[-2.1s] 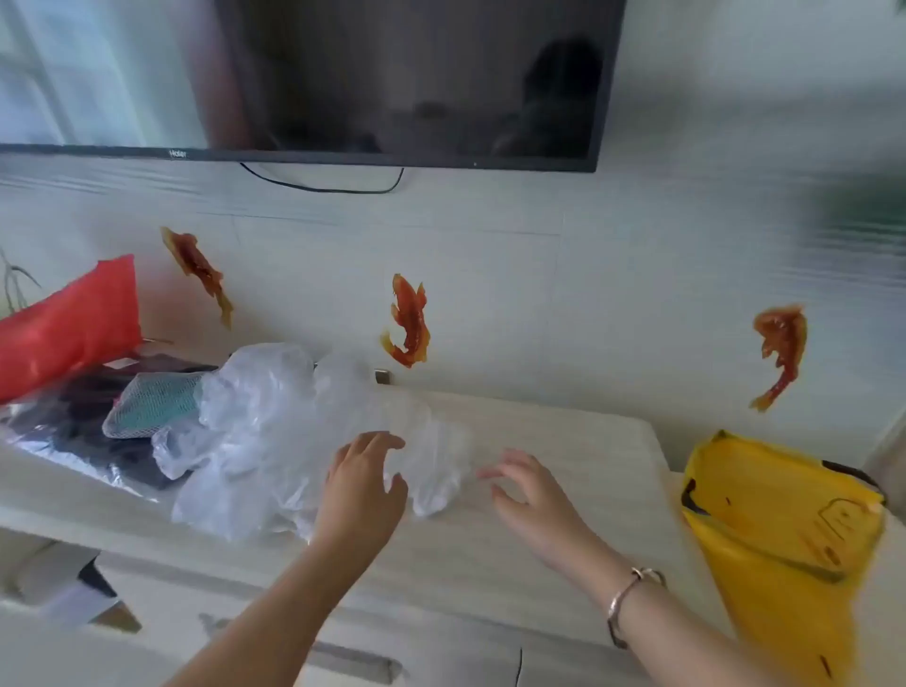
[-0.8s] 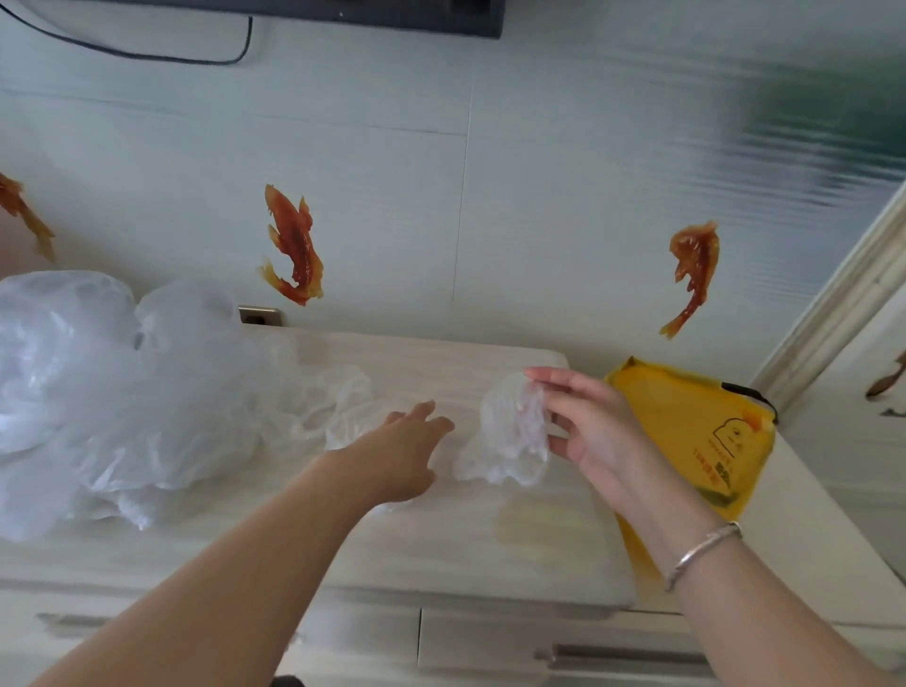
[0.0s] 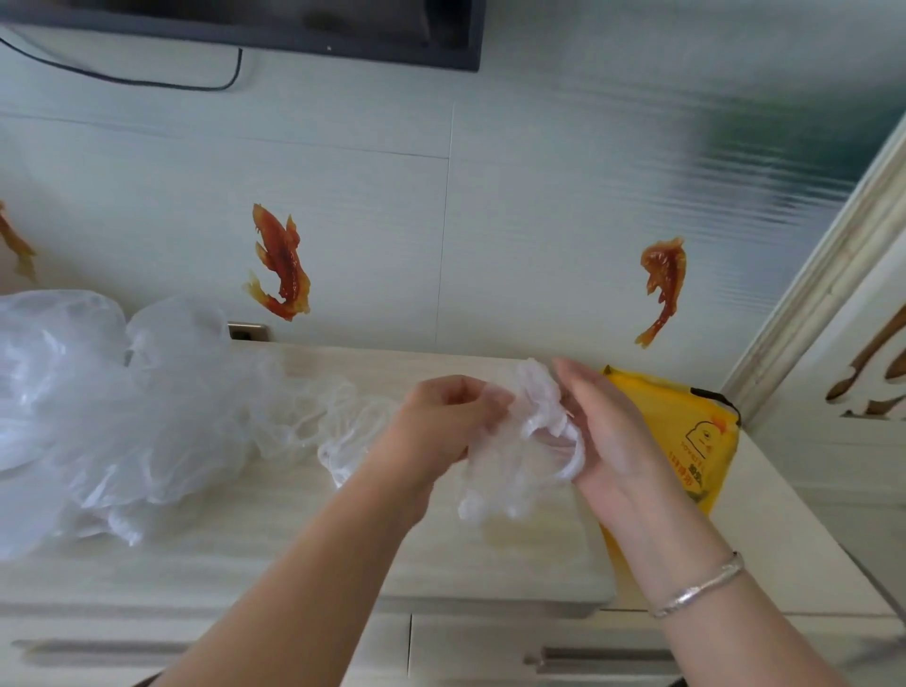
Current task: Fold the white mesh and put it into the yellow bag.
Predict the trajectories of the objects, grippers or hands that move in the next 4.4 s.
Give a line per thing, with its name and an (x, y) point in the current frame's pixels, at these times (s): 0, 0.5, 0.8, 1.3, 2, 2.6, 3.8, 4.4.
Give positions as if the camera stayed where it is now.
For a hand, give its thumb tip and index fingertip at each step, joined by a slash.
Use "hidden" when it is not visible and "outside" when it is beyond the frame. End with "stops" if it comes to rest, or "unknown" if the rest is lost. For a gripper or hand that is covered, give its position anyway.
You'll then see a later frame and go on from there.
white mesh net: (521, 442) (476, 422) (489, 432) (457, 418) (492, 433) (491, 438) (481, 496) (470, 480)
left hand: (502, 389)/(506, 404) (447, 363)/(460, 378) (435, 367)/(444, 385) (409, 352)/(429, 374) (413, 371)/(439, 390) (412, 389)/(435, 405) (491, 527)/(471, 472) (412, 460)/(403, 491)
right hand: (547, 370)/(533, 373) (498, 400)/(472, 402) (537, 370)/(538, 392) (490, 388)/(471, 402) (520, 382)/(532, 400) (529, 398)/(541, 412) (518, 497)/(503, 493) (512, 456)/(528, 482)

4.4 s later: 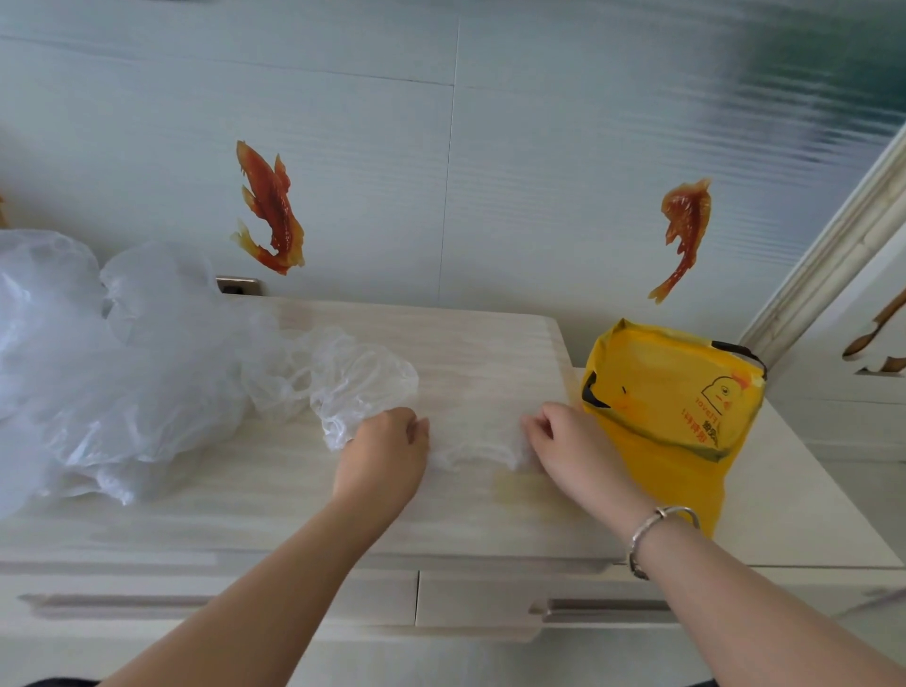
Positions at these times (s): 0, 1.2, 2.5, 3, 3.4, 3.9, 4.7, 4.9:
white mesh net: (478, 436) (485, 460) (500, 423) (492, 425) (497, 428) (502, 433) (500, 442) (503, 443)
left hand: (417, 417)/(408, 448) (420, 471)/(461, 437) (483, 446)/(478, 469) (468, 455)/(466, 438) (454, 461)/(492, 424) (484, 429)/(458, 454) (475, 408)/(474, 388) (495, 425)/(494, 381)
right hand: (522, 413)/(539, 439) (482, 441)/(479, 398) (531, 424)/(538, 417) (516, 442)/(498, 418) (520, 467)/(495, 427) (518, 418)/(521, 427) (505, 409)/(521, 410) (514, 411)/(532, 404)

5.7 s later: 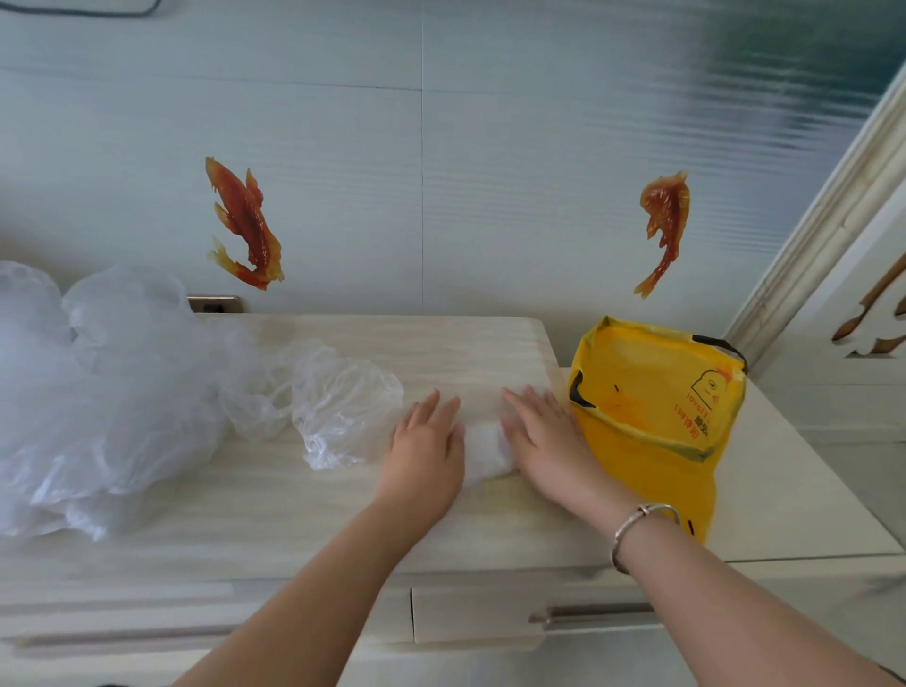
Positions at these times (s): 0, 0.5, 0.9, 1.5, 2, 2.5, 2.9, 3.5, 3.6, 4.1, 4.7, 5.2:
white mesh net: (486, 450) (489, 453) (512, 409) (641, 387) hidden hidden hidden hidden hidden hidden hidden hidden
white mesh net: (347, 408) (347, 408) (347, 408) (347, 408) (347, 408) (347, 408) (364, 409) (386, 431) (409, 429) (455, 419) (482, 416) (509, 405)
left hand: (455, 421)/(455, 392) (448, 458)/(478, 443) (494, 402)/(483, 396) (598, 370)/(609, 393) (606, 379)/(607, 406) (458, 379)/(487, 373) (318, 412)/(345, 402) (358, 439)/(364, 428) (388, 426)/(382, 422) (448, 417)/(455, 415) (450, 401)/(453, 398) (419, 418)/(430, 416)
right hand: (504, 411)/(503, 385) (489, 444)/(507, 427) (529, 402)/(545, 374) (657, 395)/(650, 409) (673, 409)/(662, 417) (537, 378)/(499, 380) (395, 439)/(381, 442) (437, 426)/(404, 419) (448, 414)/(425, 401) (465, 403)/(460, 418) (502, 389)/(502, 385) (541, 369)/(527, 371)

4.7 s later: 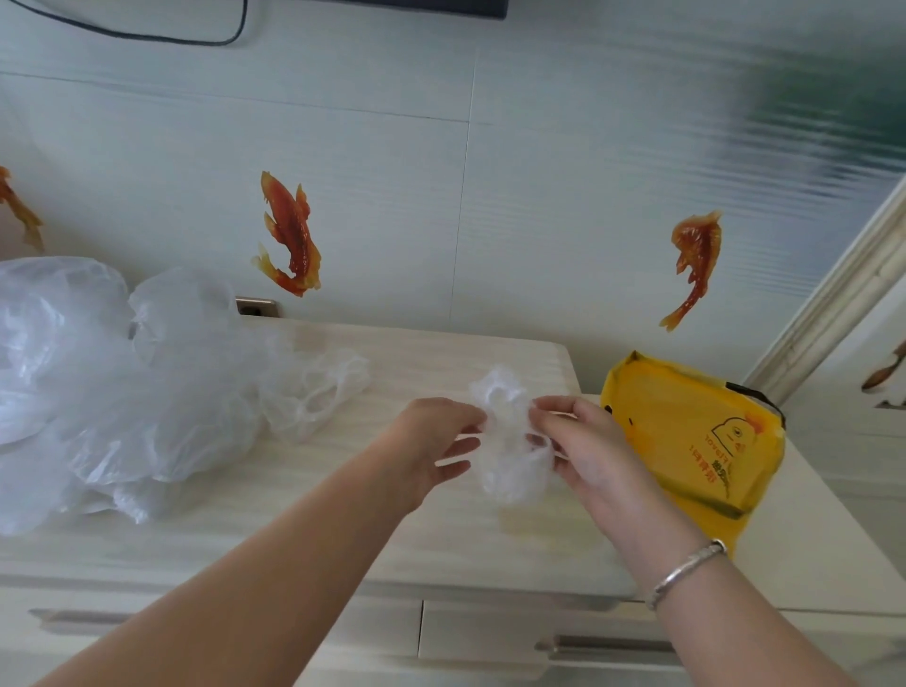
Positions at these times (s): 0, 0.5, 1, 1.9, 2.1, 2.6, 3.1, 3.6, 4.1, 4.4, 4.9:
white mesh net: (508, 436) (535, 428) (529, 468) (521, 454) (520, 448) (517, 496) (513, 505) (516, 487) (519, 481) (523, 466) (517, 469)
left hand: (478, 419)/(483, 417) (447, 434)/(458, 433) (508, 392)/(507, 429) (480, 406)/(492, 432) (467, 406)/(455, 416) (478, 436)/(431, 440) (484, 479)/(510, 444) (508, 531)/(478, 439) (497, 526)/(501, 464) (478, 440)/(459, 475) (466, 454)/(480, 419)
right hand: (529, 412)/(529, 408) (568, 395)/(554, 396) (542, 382)/(522, 414) (546, 374)/(532, 396) (552, 374)/(529, 406) (539, 422)/(545, 401) (529, 500)/(524, 453) (555, 522)/(525, 464) (553, 495)/(541, 486) (558, 447)/(563, 480) (549, 440)/(563, 440)

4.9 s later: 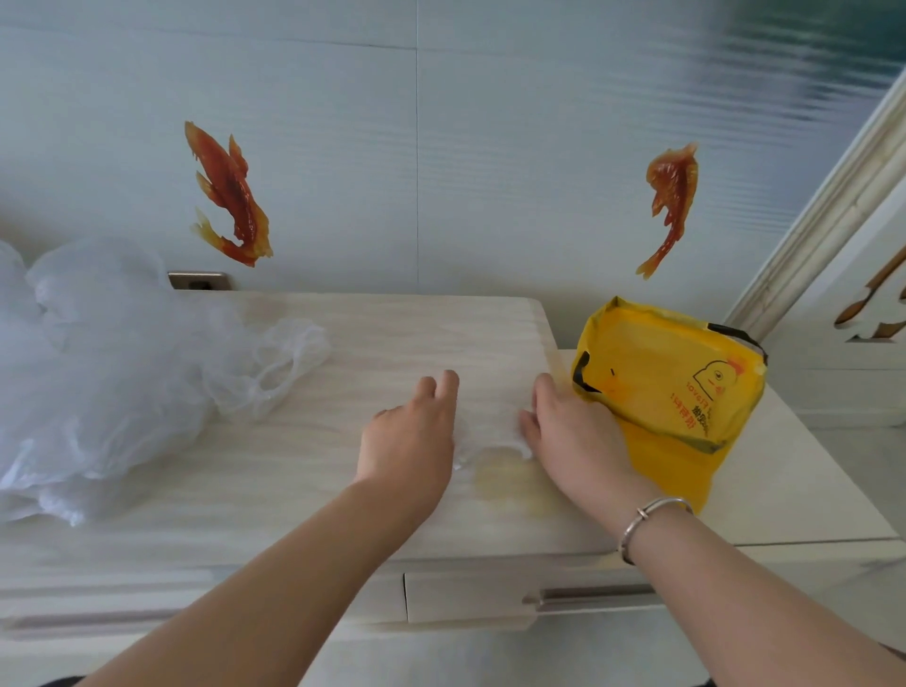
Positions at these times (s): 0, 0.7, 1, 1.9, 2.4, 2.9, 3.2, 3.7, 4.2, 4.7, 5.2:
white mesh net: (491, 432) (489, 431) (484, 434) (488, 414) (480, 418) (486, 414) (483, 413) (474, 423) (468, 422) (474, 410) (550, 383)
left hand: (436, 420)/(449, 383) (471, 444)/(469, 421) (425, 448)/(481, 412) (460, 432)/(456, 436) (446, 435)/(447, 426) (477, 433)/(470, 430) (461, 405)/(446, 433) (442, 398)/(436, 414) (456, 384)/(450, 378) (456, 426)/(461, 406) (514, 372)/(498, 362)
right hand: (523, 400)/(538, 398) (526, 464)/(481, 435) (505, 479)/(484, 440) (503, 420)/(516, 417) (477, 452)/(473, 417) (505, 423)/(511, 435) (495, 403)/(501, 416) (481, 387)/(494, 392) (475, 385)/(491, 388) (484, 387)/(492, 387) (582, 377)/(590, 350)

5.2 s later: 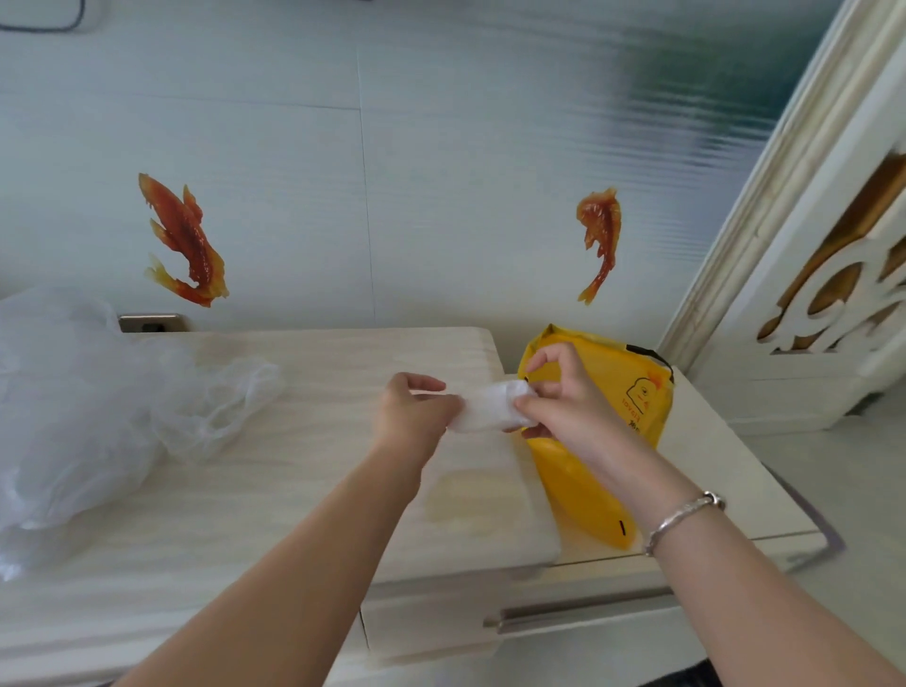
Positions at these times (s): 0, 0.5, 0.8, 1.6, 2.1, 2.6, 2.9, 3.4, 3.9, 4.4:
white mesh net: (488, 407) (582, 394) hidden hidden hidden hidden hidden hidden hidden hidden
white mesh net: (219, 405) (219, 405) (219, 405) (219, 405) (219, 405) (266, 390) (324, 432) (439, 409) (443, 389) (386, 393)
left hand: (457, 398)/(441, 389) (536, 380)/(545, 393) (541, 386)/(551, 408) (371, 402)/(392, 406) (153, 446)/(182, 439) (221, 370)/(213, 398) (301, 367)/(300, 375) (368, 355)/(374, 370) (399, 358)/(418, 387) (370, 339)/(355, 351)
right hand: (516, 399)/(521, 375) (590, 387)/(591, 386) (579, 428)/(579, 430) (441, 368)/(432, 378) (247, 444)/(222, 435) (280, 380)/(234, 383) (375, 371)/(342, 375) (456, 367)/(451, 374) (473, 337)/(446, 356) (405, 399)/(394, 402)

